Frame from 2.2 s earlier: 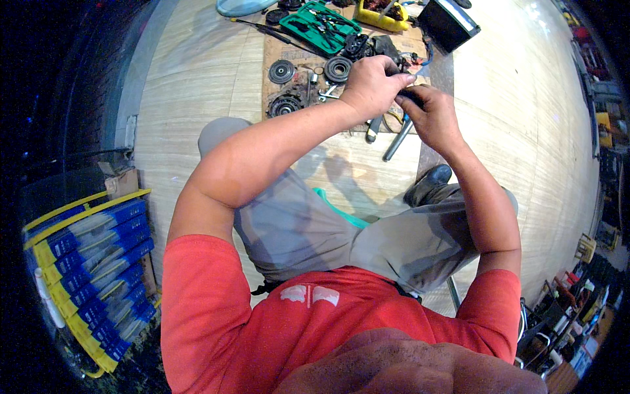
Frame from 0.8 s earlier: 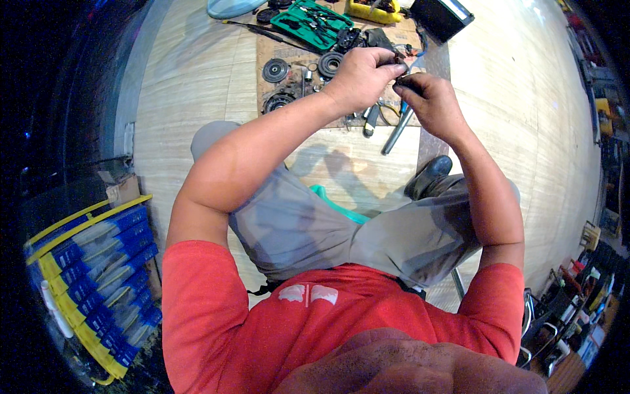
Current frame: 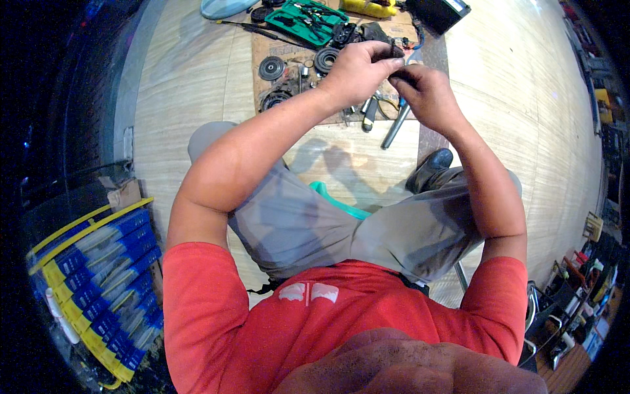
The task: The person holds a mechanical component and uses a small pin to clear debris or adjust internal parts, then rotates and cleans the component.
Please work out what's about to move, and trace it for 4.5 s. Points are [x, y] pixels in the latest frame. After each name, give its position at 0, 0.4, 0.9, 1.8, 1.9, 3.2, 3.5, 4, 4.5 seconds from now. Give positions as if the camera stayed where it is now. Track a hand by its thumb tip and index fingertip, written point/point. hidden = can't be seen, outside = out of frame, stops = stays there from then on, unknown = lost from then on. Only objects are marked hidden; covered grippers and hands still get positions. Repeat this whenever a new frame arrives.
small dark mechanical component: [400, 74] [399, 76] [400, 78] [399, 78] [396, 76] [396, 75] [397, 76] [403, 91] [406, 98]
left hand: [400, 62]/[394, 62] [398, 64]/[388, 63] [399, 66]/[392, 64] [399, 64]/[392, 56] [397, 61]/[391, 54] [394, 52]/[389, 55] [395, 52]/[389, 55] [385, 39]/[392, 42] [389, 55]/[383, 55]
right hand: [394, 82]/[397, 80] [392, 82]/[396, 79] [394, 84]/[400, 81] [395, 85]/[402, 78] [391, 86]/[396, 83] [389, 78]/[391, 82] [388, 80]/[390, 84] [394, 78]/[396, 92] [391, 91]/[393, 100]

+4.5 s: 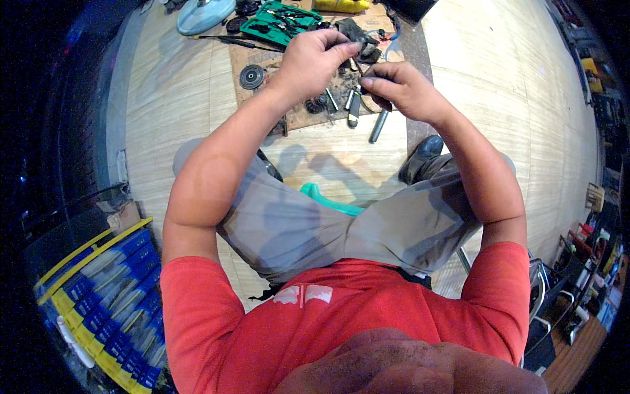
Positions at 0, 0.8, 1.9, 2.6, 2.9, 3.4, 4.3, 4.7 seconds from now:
small dark mechanical component: [379, 89] [381, 64] [387, 71] [385, 70] [384, 69] [378, 71] [377, 67] [373, 69]
thin metal pin: [356, 64] [331, 37] [345, 62] [344, 62] [344, 65] [350, 69] [347, 55] [346, 60]
left hand: [356, 48]/[350, 49] [327, 40]/[325, 52] [338, 56]/[331, 69] [337, 55]/[329, 68] [339, 56]/[330, 68] [350, 60]/[340, 71] [338, 42]/[330, 54] [336, 47]/[330, 58]
right hand: [362, 84]/[367, 93] [370, 66]/[376, 69] [359, 92]/[364, 86] [368, 83]/[367, 80] [363, 86]/[364, 81] [357, 85]/[364, 81] [361, 74]/[372, 70] [362, 76]/[370, 72]

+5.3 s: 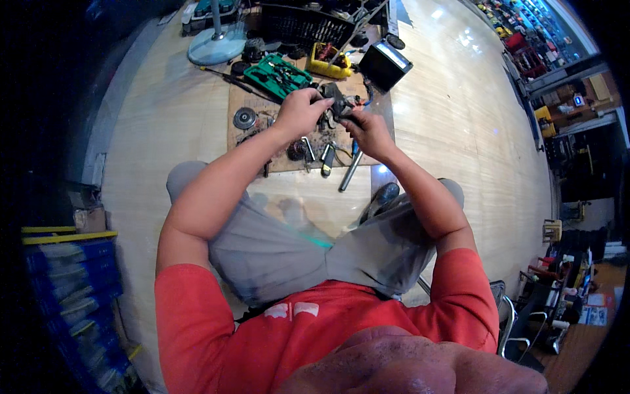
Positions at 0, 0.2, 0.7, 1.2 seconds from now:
small dark mechanical component: [348, 115] [353, 121] [329, 82] hidden
left hand: [331, 101]/[321, 104] [309, 91]/[297, 85] [249, 80]/[240, 72] [250, 119]/[255, 89]
right hand: [345, 124]/[350, 125] [349, 122]/[348, 128] [326, 79]/[323, 85] [322, 60]/[325, 66]

